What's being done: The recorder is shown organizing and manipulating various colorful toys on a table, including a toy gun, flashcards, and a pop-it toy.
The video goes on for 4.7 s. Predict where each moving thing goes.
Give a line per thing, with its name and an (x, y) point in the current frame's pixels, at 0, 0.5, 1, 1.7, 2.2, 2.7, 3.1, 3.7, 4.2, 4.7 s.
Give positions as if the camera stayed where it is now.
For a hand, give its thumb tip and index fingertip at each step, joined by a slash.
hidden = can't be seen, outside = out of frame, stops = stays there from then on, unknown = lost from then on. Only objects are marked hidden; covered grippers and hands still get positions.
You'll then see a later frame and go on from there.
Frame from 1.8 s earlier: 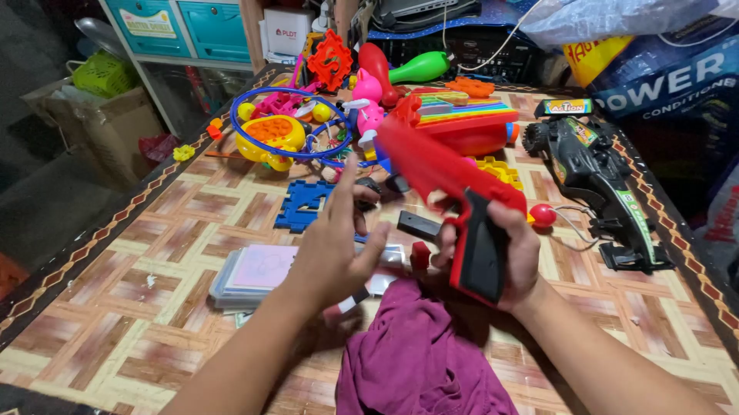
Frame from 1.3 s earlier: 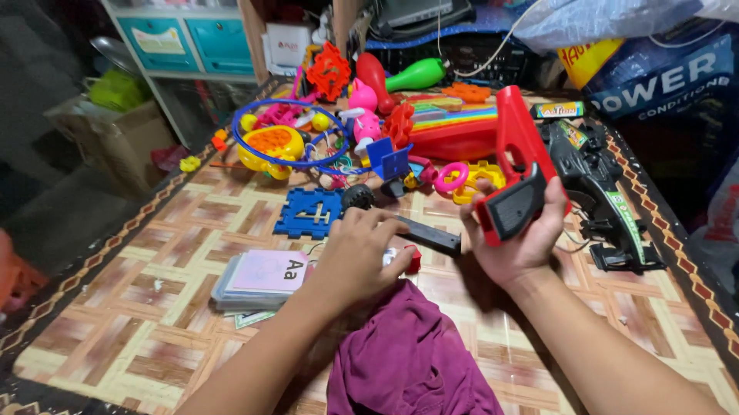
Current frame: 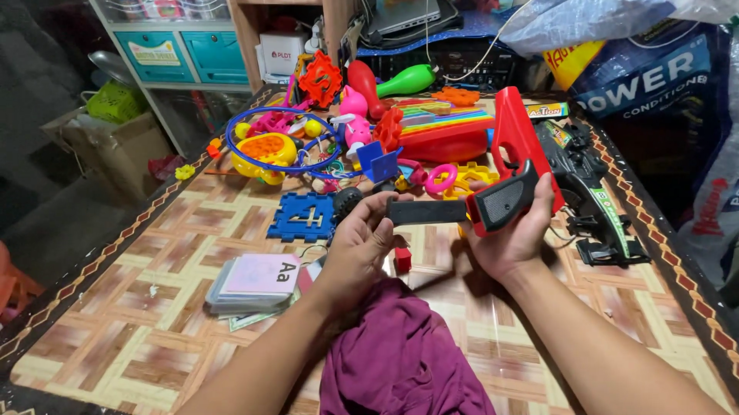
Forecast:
red and black toy pistol: (520, 161) (514, 164) (505, 165) (439, 187) (449, 186) (451, 184) (456, 178) (455, 182) (451, 179) (465, 179)
left hand: (390, 220)/(399, 196) (392, 227)/(398, 202) (411, 248)/(409, 213) (424, 287)/(395, 245) (435, 281)/(405, 253) (424, 268)/(399, 246) (413, 260)/(391, 246) (418, 251)/(396, 244) (383, 220)/(391, 208) (343, 216)/(370, 197)
right hand: (555, 176)/(493, 180) (531, 176)/(487, 183) (515, 182)/(469, 190) (453, 220)/(413, 237) (462, 207)/(426, 226) (478, 207)/(420, 232) (462, 210)/(425, 218) (462, 209)/(427, 224) (456, 206)/(422, 221) (443, 223)/(417, 228)

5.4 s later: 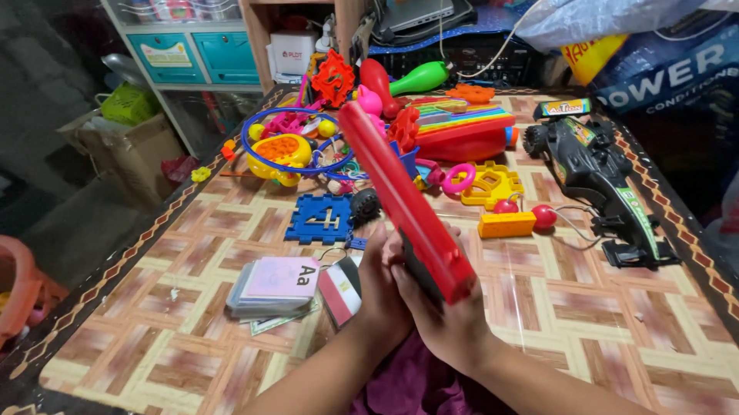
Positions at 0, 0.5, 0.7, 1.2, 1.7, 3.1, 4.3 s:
red and black toy pistol: (411, 210) (452, 192) (441, 192) (404, 206) (412, 205) (484, 176) (531, 170)
black toy pistol magazine: hidden hidden hidden hidden hidden (451, 259) (472, 245)
left hand: (380, 226)/(438, 223) (406, 231)/(432, 221) (403, 228)/(434, 215) (380, 217)/(427, 222) (393, 226)/(436, 229) (440, 246)/(447, 261) (445, 246)/(452, 265)
right hand: (399, 276)/(402, 252) (428, 240)/(430, 227) (418, 248)/(428, 226) (408, 264)/(421, 215) (414, 263)/(425, 212) (497, 221)/(466, 201) (543, 202)/(508, 185)

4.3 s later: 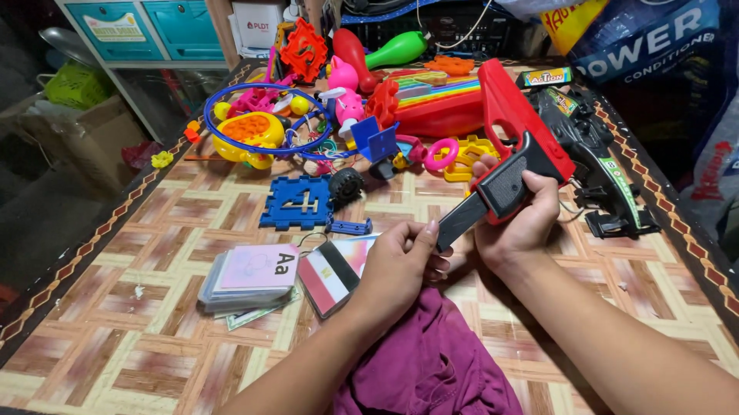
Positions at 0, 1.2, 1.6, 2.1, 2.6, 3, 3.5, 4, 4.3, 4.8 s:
red and black toy pistol: (520, 138) (499, 138) (460, 143) (490, 138) (515, 125) (510, 130) (480, 138) (496, 130) (492, 145) (508, 133)
black toy pistol magazine: (460, 220) (473, 231) (470, 233) (465, 235) (459, 236) (449, 236) (443, 246) (445, 244) (440, 240) (432, 233)
left hand: (433, 223)/(440, 242) (458, 242)/(448, 259) (447, 233)/(436, 249) (453, 242)/(445, 243) (447, 229)/(449, 244) (411, 212)/(428, 228) (406, 211)/(419, 217) (412, 215)/(421, 220) (412, 214)/(417, 216) (402, 214)/(409, 222)
right hand: (532, 172)/(495, 155) (527, 172)/(483, 170) (496, 192)/(443, 203) (501, 198)/(466, 188) (517, 194)/(491, 172) (504, 198)/(485, 179) (487, 207)/(467, 187) (497, 200)/(483, 179) (480, 214)/(463, 207) (488, 209)/(490, 182)

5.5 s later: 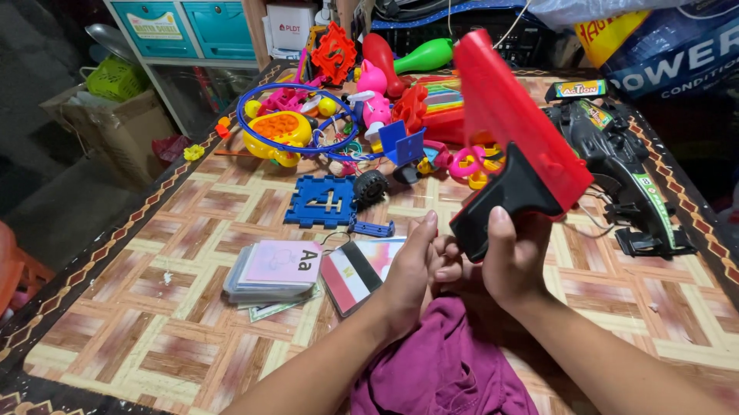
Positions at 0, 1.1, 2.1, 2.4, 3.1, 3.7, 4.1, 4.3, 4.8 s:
red and black toy pistol: (514, 141) (485, 150) (82, 237) outside hidden hidden hidden hidden hidden
pink and blue toy boat with figure: (435, 153) hidden hidden hidden hidden hidden hidden (421, 179) (411, 256)
left hand: (430, 212)/(438, 235) (459, 222)/(462, 218) (178, 273)/(194, 283) outside (162, 213)/(181, 201) (447, 164)/(446, 151) (455, 162)/(449, 147) (435, 183)/(419, 181) (375, 228)/(408, 234)
right hand: (496, 212)/(484, 204) (483, 211)/(462, 200) (384, 307)/(371, 234) (341, 302)/(326, 249) (378, 319)/(367, 294) (393, 315)/(389, 302) (436, 269)/(441, 268) (460, 220)/(500, 187) (404, 287)/(419, 236)

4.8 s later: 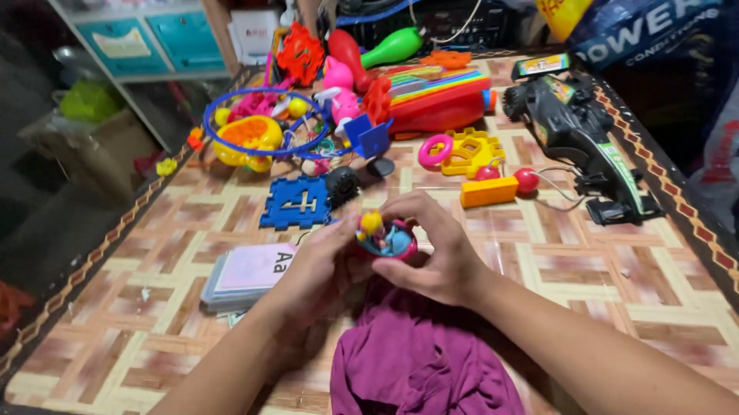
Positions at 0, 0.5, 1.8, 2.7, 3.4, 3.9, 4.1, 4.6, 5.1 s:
pink and blue toy boat with figure: (387, 237) (383, 225) (374, 225) (380, 228) (379, 232) (380, 233) (381, 233) (401, 217) (410, 225)
left hand: (350, 214)/(383, 217) (348, 214)/(372, 208) (363, 230)/(351, 229) (368, 252)/(352, 218) (361, 243)/(354, 215) (368, 242)/(360, 224) (368, 244)/(360, 226) (368, 246)/(360, 213) (375, 256)/(373, 227)
right hand: (381, 266)/(389, 215) (388, 245)/(397, 205) (395, 228)/(384, 214) (383, 251)/(388, 213) (383, 256)/(392, 221) (384, 260)/(393, 225) (383, 259)/(392, 226) (414, 207)/(393, 213) (429, 195)/(405, 229)

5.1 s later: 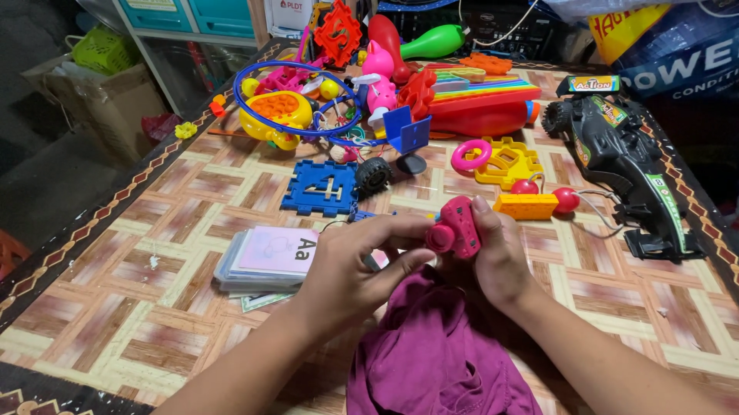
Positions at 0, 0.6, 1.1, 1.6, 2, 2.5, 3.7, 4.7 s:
pink and blue toy boat with figure: (456, 228) (424, 206) (428, 213) (420, 227) (401, 240) (407, 244) (462, 195) (451, 208)
left hand: (430, 258)/(434, 226) (389, 212)/(389, 191) (390, 209)/(397, 205) (379, 196)/(384, 253) (361, 185)/(370, 254) (368, 196)/(371, 258) (369, 195)/(390, 210) (369, 199)/(388, 217)
right hand: (484, 199)/(448, 232) (470, 207)/(446, 218) (475, 210)/(450, 234) (468, 214)/(466, 254) (446, 248)/(459, 286) (428, 273)/(452, 282) (444, 216)/(465, 202) (443, 226)/(459, 195)

